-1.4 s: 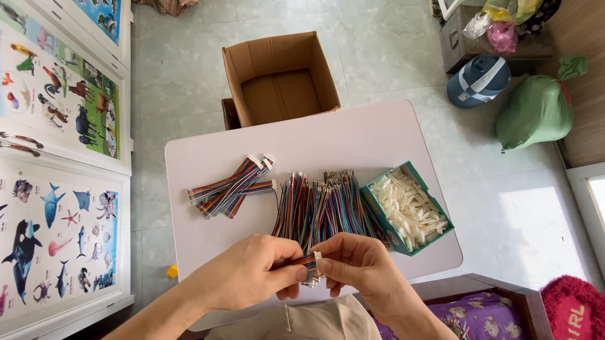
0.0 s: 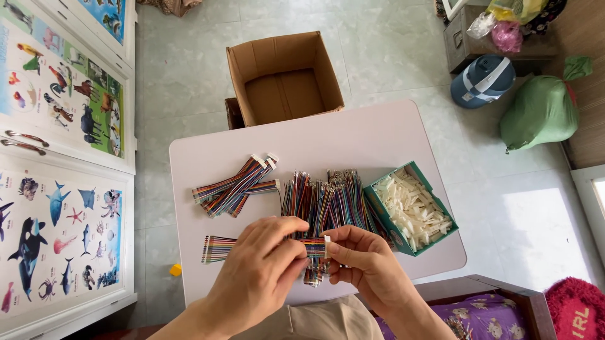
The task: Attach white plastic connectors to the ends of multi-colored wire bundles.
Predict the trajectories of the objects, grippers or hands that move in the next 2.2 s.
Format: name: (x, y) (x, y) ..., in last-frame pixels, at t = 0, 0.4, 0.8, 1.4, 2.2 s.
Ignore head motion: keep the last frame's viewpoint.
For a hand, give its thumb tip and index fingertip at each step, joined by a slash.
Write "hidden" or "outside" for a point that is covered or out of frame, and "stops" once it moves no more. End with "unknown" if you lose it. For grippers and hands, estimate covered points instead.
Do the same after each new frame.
multi-colored wire ribbon with white connector: (265, 247) (270, 256) (240, 196) (239, 188) (239, 188)
left hand: (304, 262)/(300, 259) (307, 267)/(306, 261) (274, 199)/(271, 198) (331, 243)/(332, 246) (314, 268)/(296, 257)
right hand: (333, 248)/(327, 240) (334, 249)/(328, 241) (397, 197)/(393, 195) (388, 183)/(392, 191) (420, 174)/(408, 171)

